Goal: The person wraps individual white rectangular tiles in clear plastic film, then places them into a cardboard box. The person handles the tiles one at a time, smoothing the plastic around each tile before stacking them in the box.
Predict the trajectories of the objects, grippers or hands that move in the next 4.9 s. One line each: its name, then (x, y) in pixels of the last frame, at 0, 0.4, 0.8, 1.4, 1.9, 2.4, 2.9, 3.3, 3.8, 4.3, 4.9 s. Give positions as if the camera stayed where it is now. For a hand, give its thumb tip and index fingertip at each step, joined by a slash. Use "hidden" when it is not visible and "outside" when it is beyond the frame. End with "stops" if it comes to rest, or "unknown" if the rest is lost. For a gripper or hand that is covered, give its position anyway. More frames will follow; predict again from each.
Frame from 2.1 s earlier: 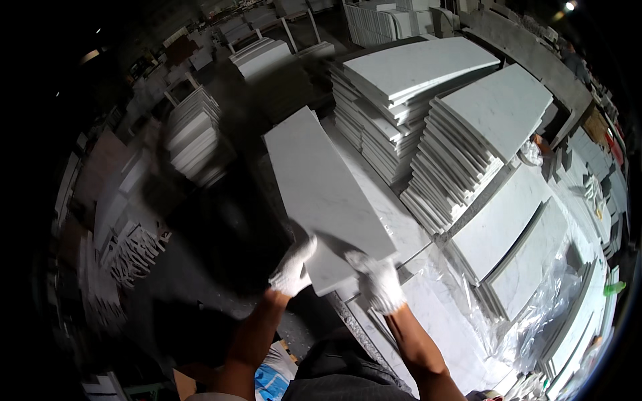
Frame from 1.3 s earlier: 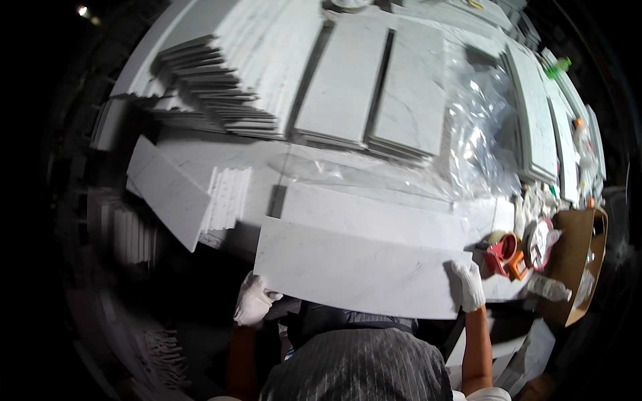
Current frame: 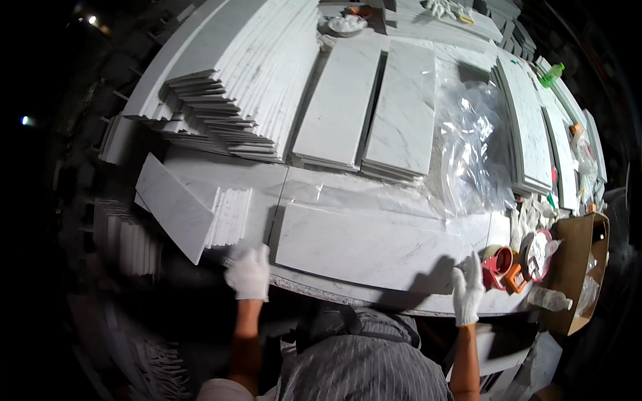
clear plastic film sheet: (369, 197) (369, 197) (382, 206) (398, 238) (377, 250) (369, 249) (379, 248) (368, 248) (381, 247) stops
left hand: (268, 243)/(256, 258) (303, 235)/(289, 212) (340, 214)/(336, 189) (333, 222)/(333, 218) (326, 284)/(322, 281) (426, 301)/(442, 287) (427, 308)/(433, 296) (288, 211)/(270, 208) (307, 222)/(300, 209) (348, 201)/(343, 185) (397, 173)/(398, 151)
right hand: (459, 272)/(477, 255) (450, 260)/(478, 239) (435, 201)/(447, 166) (472, 258)/(477, 256) (439, 295)/(440, 291) (454, 305)/(457, 300) (431, 268)/(445, 247) (434, 268)/(448, 249) stops

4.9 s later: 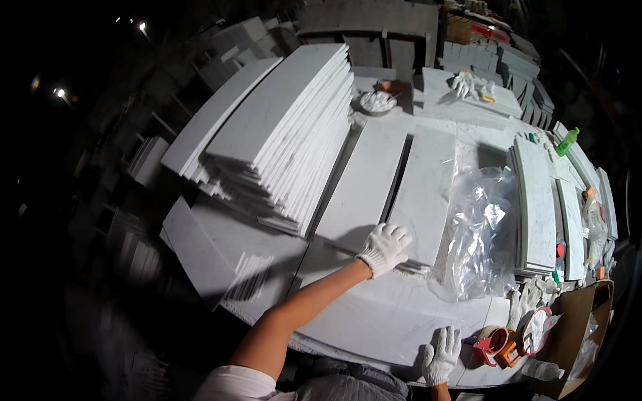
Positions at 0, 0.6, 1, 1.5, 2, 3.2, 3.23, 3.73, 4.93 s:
white marble tile: (424, 192) (424, 192) (424, 192) (418, 198) (415, 196) (389, 326) (388, 327) (378, 329) (372, 326)
left hand: (404, 259)/(407, 239) (418, 234)/(409, 211) (440, 240)/(441, 217) (415, 205)/(394, 185) (411, 201)/(384, 181) (340, 326)/(357, 322) (340, 327)/(356, 324) (335, 341)/(352, 338) (308, 291)/(296, 267)
right hand: (428, 346)/(445, 330) (427, 345)/(443, 331) (426, 348)/(441, 333) (426, 349)/(442, 333) (424, 348)/(440, 334) (445, 342)/(450, 334) (446, 343)/(451, 335) (450, 338)/(452, 327) (445, 343)/(453, 334)

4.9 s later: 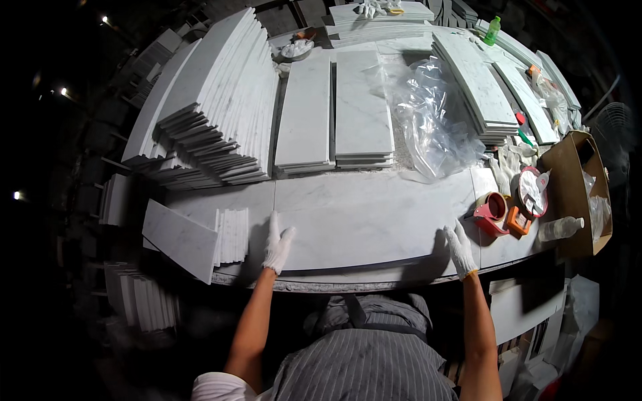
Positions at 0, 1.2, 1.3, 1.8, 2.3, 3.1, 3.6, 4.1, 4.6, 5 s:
white marble tile: (366, 236) (363, 214) stops
flat white cardboard box: (524, 306) (524, 306) (524, 306) (530, 303) (538, 330) (376, 265) (364, 246) (373, 235) (383, 218) (363, 225)
left hand: (291, 228)/(272, 211) (483, 318)/(494, 306) (489, 310)/(500, 296) (501, 303)/(499, 279) (505, 312)/(514, 305) (346, 308)/(334, 309) (338, 258)/(320, 265) (323, 252)/(332, 237) (311, 238)/(303, 207) (288, 245)/(279, 218)
right hand: (446, 228)/(450, 221) (488, 340)/(493, 352) (484, 340)/(483, 351) (484, 330)/(482, 341) (560, 336)/(585, 311) (427, 300)/(427, 292) (400, 278)/(390, 235) (397, 252)/(387, 229) (457, 223)/(454, 187) (456, 228)/(443, 190)

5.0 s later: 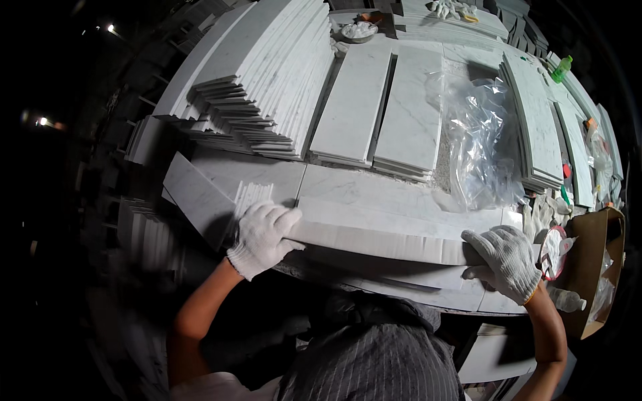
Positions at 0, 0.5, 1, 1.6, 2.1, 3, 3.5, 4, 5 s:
white marble tile: (376, 266) (376, 266) (376, 266) (376, 266) (376, 266) (376, 266) (376, 266) (376, 266) (383, 251)
flat white cardboard box: (379, 246) (387, 219) (390, 226) (389, 243) (404, 243) (388, 242) (396, 178) (404, 160) (404, 160)
left hand: (301, 242)/(299, 215) (326, 217)/(351, 199) (350, 243)/(361, 216) (349, 235)/(362, 224) (349, 234)/(364, 220) (296, 229)/(293, 215) (317, 166)/(311, 155) (323, 163)/(313, 122) (321, 212)/(311, 219)
right hand: (467, 276)/(470, 235) (476, 248)/(478, 241) (422, 264)/(435, 213) (427, 258)/(421, 234) (503, 283)/(515, 250) (484, 268)/(494, 253) (475, 192)/(483, 181) (485, 207)/(503, 173) (465, 244)/(473, 242)

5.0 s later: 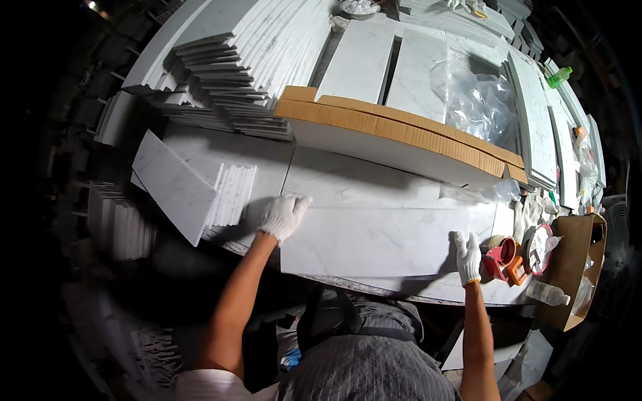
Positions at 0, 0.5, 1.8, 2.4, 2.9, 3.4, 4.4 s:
bundle of white marble tiles: hidden (369, 264) (376, 250) (390, 243) (389, 240) (385, 235) (390, 232)
red tape dispenser: (500, 258) (500, 258) (500, 258) (500, 258) (500, 258) (504, 244) (506, 250)
left hand: (310, 201)/(297, 207) (277, 273)/(271, 268) (281, 229)/(277, 249) (285, 194)/(281, 207) (281, 195)/(287, 192) (281, 188)/(285, 188) (266, 184)/(287, 171)
right hand: (457, 236)/(464, 234) (455, 241)/(458, 237) (456, 244)/(442, 250) (469, 243)/(457, 254) (499, 262)/(509, 252) (502, 246)/(514, 243) (503, 244)/(491, 224)

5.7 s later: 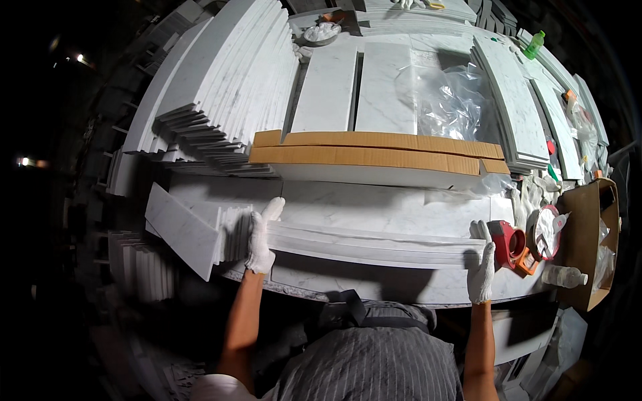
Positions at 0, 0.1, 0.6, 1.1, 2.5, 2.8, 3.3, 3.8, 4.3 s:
bundle of white marble tiles: (371, 247) (370, 246) (380, 249) (378, 251) (375, 248) (376, 245) (370, 242) (310, 236) (301, 236)
flat white cardboard box: (379, 158) (379, 158) (379, 158) (378, 161) (380, 152) (478, 80) (435, 157) (390, 186) (376, 171)
left hand: (251, 212)/(278, 201) (254, 213)/(281, 205) (281, 216)/(285, 218) (277, 218)/(282, 221) (278, 216)/(284, 219) stops
right hand: (494, 241)/(479, 226) (491, 240)/(475, 229) (515, 227)/(500, 218) (484, 172)/(482, 162) (501, 151)/(495, 146) (579, 146)/(563, 142) (518, 216)/(508, 216) (463, 309)/(448, 233) (411, 293)/(421, 260)

